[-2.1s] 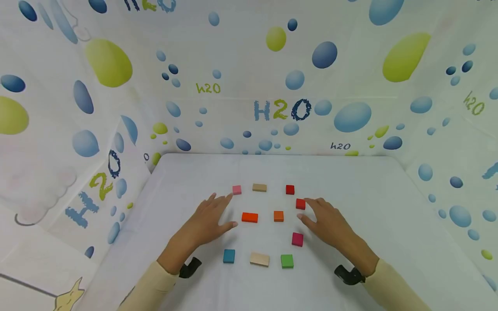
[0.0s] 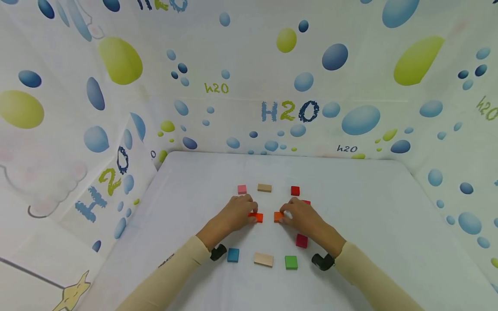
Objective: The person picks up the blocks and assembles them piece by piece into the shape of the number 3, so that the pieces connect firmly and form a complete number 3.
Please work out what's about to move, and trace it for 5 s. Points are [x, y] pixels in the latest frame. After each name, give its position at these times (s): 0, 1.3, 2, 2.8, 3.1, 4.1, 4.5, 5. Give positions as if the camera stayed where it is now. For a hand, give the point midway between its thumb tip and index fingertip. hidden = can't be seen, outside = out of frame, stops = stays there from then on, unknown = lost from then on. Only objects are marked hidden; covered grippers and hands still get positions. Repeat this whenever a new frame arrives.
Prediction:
red square block: [307, 204] [307, 204] [307, 204] [307, 204] [307, 204] [304, 206] [298, 206] [288, 207]
right hand: [274, 219] [266, 219] [267, 219] [283, 203] [298, 199] [302, 206] [295, 206] [284, 207]

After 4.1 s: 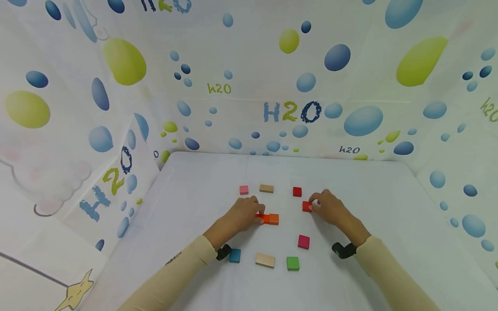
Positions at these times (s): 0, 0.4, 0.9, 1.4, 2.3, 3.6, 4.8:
red square block: [307, 206] [300, 207] [290, 208] [284, 208] [278, 209] stops
right hand: [304, 206] [297, 206] [286, 207] [280, 208] [274, 209] [276, 205] [295, 188]

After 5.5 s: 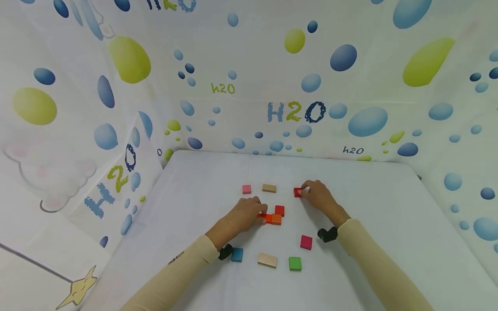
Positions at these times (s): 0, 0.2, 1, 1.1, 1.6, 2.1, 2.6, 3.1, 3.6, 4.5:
red square block: [298, 193] [295, 195] [284, 200] [283, 200] [282, 200] [279, 202] stops
right hand: [295, 191] [291, 193] [280, 198] [279, 198] [278, 198] [275, 200] [274, 201] [274, 201] [274, 200] [272, 189]

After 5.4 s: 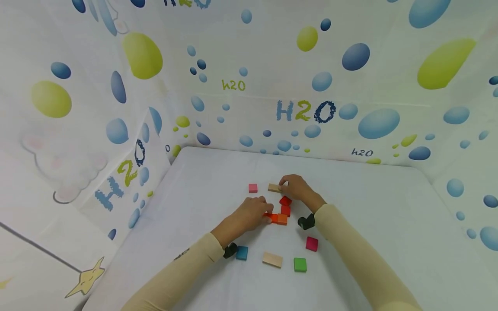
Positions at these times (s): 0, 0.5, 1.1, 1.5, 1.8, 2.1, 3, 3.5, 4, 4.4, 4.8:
right hand: [273, 187] [271, 191] [270, 194] [270, 195] [270, 196] [270, 196] [271, 196] [269, 187] [256, 184] [250, 185] [250, 187]

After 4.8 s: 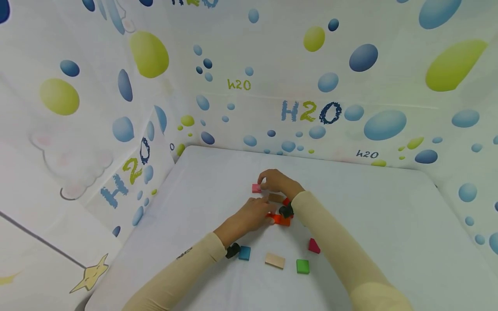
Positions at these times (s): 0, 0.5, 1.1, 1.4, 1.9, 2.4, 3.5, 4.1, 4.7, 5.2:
light pink square block: [256, 188] [257, 189] [261, 191] [263, 193] stops
right hand: [253, 187] [255, 188] [259, 191] [260, 193] [262, 194] [262, 194] [261, 193] [270, 189] [291, 206] [309, 234]

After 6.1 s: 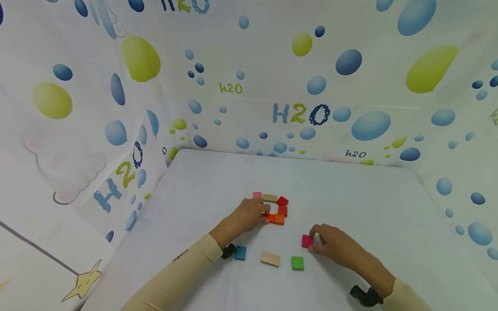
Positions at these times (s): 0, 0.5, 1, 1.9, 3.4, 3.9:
magenta square block: [307, 241] [299, 236] [291, 233] [285, 231] stops
right hand: [305, 244] [296, 238] [288, 234] [282, 233] stops

